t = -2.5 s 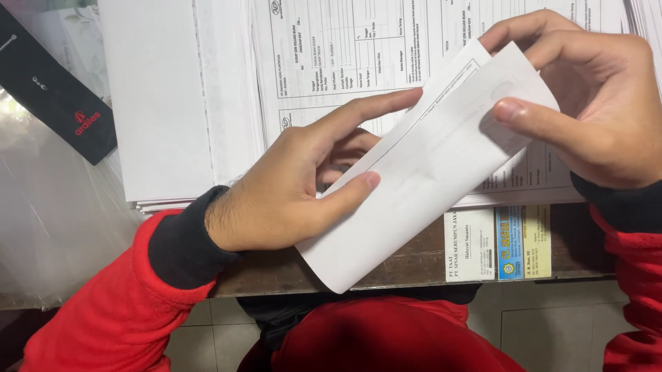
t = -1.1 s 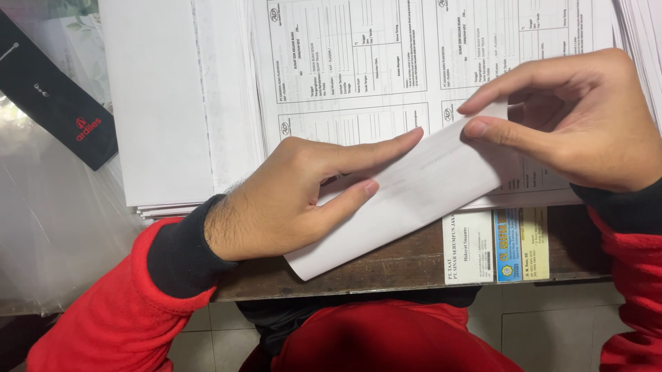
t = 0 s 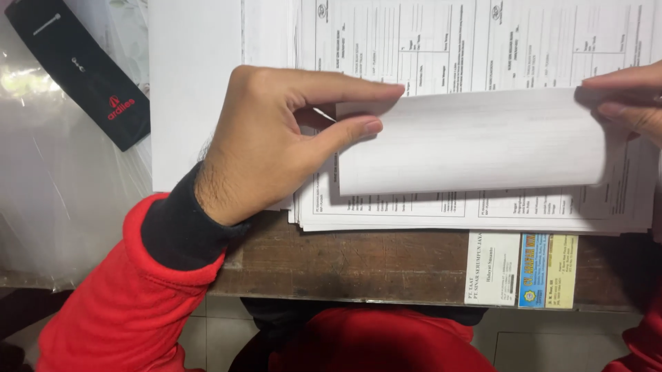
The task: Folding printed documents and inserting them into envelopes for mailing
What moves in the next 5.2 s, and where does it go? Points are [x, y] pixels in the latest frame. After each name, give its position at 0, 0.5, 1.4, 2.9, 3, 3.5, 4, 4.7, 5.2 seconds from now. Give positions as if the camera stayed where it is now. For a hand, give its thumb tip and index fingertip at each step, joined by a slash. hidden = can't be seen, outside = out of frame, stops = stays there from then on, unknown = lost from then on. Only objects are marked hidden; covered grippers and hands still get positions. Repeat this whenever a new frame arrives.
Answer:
folded white printed form: [471, 142] [460, 150] [449, 152] [445, 146] [447, 152] [444, 144] [444, 141] [434, 143] [429, 152]
left hand: [379, 124]/[391, 89] [378, 123]/[386, 97] [372, 129]/[382, 105] [357, 122]/[370, 102] [357, 124]/[371, 100] [356, 118]/[370, 99] [355, 116]/[377, 98] [311, 175]/[365, 129] [343, 166]/[360, 148]
right hand: [602, 107]/[588, 80] [570, 133]/[552, 107] [545, 129]/[531, 113] [559, 110]/[531, 100] [554, 109]/[535, 100] [547, 122]/[523, 99] [516, 134]/[507, 117] [521, 147]/[505, 123] [464, 162]/[512, 125]

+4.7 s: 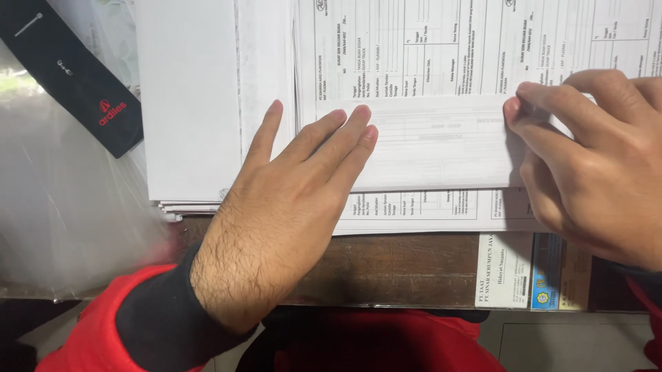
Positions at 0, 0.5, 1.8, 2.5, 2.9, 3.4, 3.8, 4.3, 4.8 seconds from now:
folded white printed form: [440, 143] [435, 154] [420, 164] [454, 155] [444, 160] [460, 140] [445, 131] [439, 129] [450, 132]
left hand: [310, 181]/[366, 131] [344, 171]/[361, 151] [345, 194]/[363, 159] [337, 188]/[381, 165] [377, 207]/[373, 165] [390, 156]/[375, 150] [417, 153]/[398, 165] [413, 150]/[397, 160] [387, 162]/[407, 158]
right hand: [534, 144]/[516, 119] [472, 162]/[524, 122] [410, 201]/[530, 176] [546, 203]/[550, 111] [461, 212]/[469, 197] [475, 191]/[473, 177] [468, 185]/[467, 170] [453, 207]/[453, 176] [486, 192]/[494, 190]

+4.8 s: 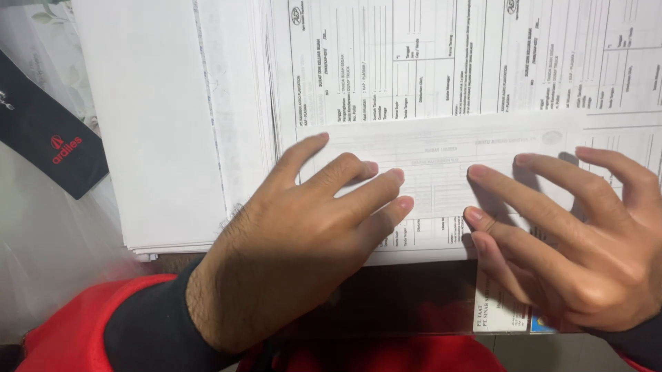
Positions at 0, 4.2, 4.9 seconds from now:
folded white printed form: [440, 167] [432, 179] [501, 194]
white envelope with peel strip: [176, 109] [312, 88] [321, 73]
left hand: [371, 205]/[393, 202] [210, 174]/[222, 129] [295, 206]/[287, 176]
right hand: [479, 231]/[489, 227] [527, 174]/[559, 143] [531, 197]/[557, 164]

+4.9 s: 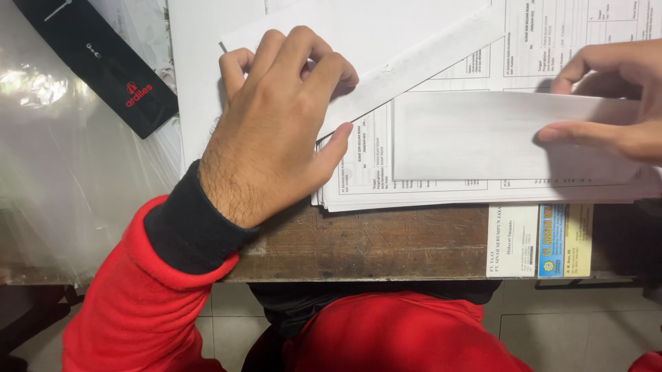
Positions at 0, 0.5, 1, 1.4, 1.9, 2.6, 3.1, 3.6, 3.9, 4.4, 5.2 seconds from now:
folded white printed form: [512, 136] [540, 126] [566, 116] [546, 112] [547, 171] [562, 178] [566, 193] [598, 105] [594, 123] [554, 147] [543, 144]
white envelope with peel strip: [357, 36] [352, 34] [360, 38] [386, 44] [446, 134] [448, 167] [447, 177] [431, 152] [429, 151] [437, 172] [442, 151]
left hand: [343, 128]/[345, 89] [333, 128]/[343, 73] [337, 132]/[356, 73] [375, 118]/[425, 92] [510, 319]/[519, 235] [471, 237]/[504, 184] [493, 248]/[494, 208] [510, 208]/[460, 164] [484, 150]/[487, 177] [511, 206]/[510, 202] [511, 169]/[510, 177]

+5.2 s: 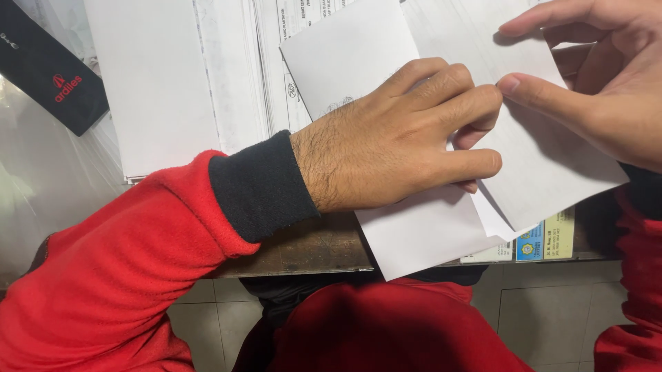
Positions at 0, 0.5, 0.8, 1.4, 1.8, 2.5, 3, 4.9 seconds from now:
folded white printed form: [517, 119] [495, 124] [475, 89] hidden hidden hidden hidden hidden
white envelope with peel strip: [398, 134] [400, 125] [410, 119] [421, 117] [436, 94] [442, 65] [423, 51] hidden
left hand: [474, 151]/[470, 161] [473, 134]/[471, 155] [502, 137]/[489, 162] [507, 138]/[492, 175] [479, 63]/[480, 111] [480, 130]/[522, 88] [564, 167]/[601, 124] unknown
right hand: [497, 78]/[505, 36] [488, 92]/[488, 72] [478, 123]/[503, 66] [476, 138]/[481, 67] [529, 85]/outside [513, 82]/outside [552, 45]/[506, 57] [426, 211]/[421, 132]

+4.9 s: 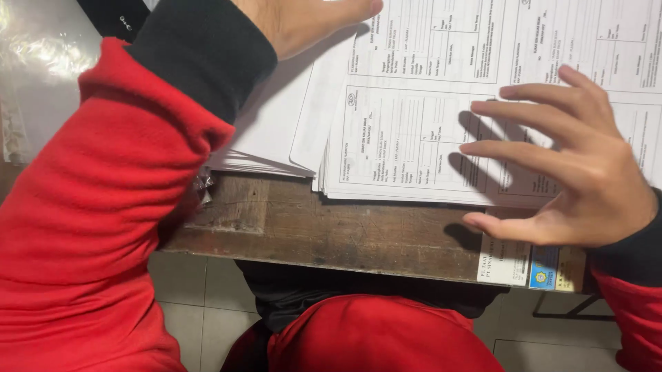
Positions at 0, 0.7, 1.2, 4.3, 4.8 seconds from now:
printed form sheet: [502, 88] [502, 88] [502, 88] [467, 170] [465, 177]
right hand: [467, 221]/[477, 148] [462, 209]/[461, 159] [460, 206]/[461, 154] outside/[658, 46] [637, 164]/[586, 179]

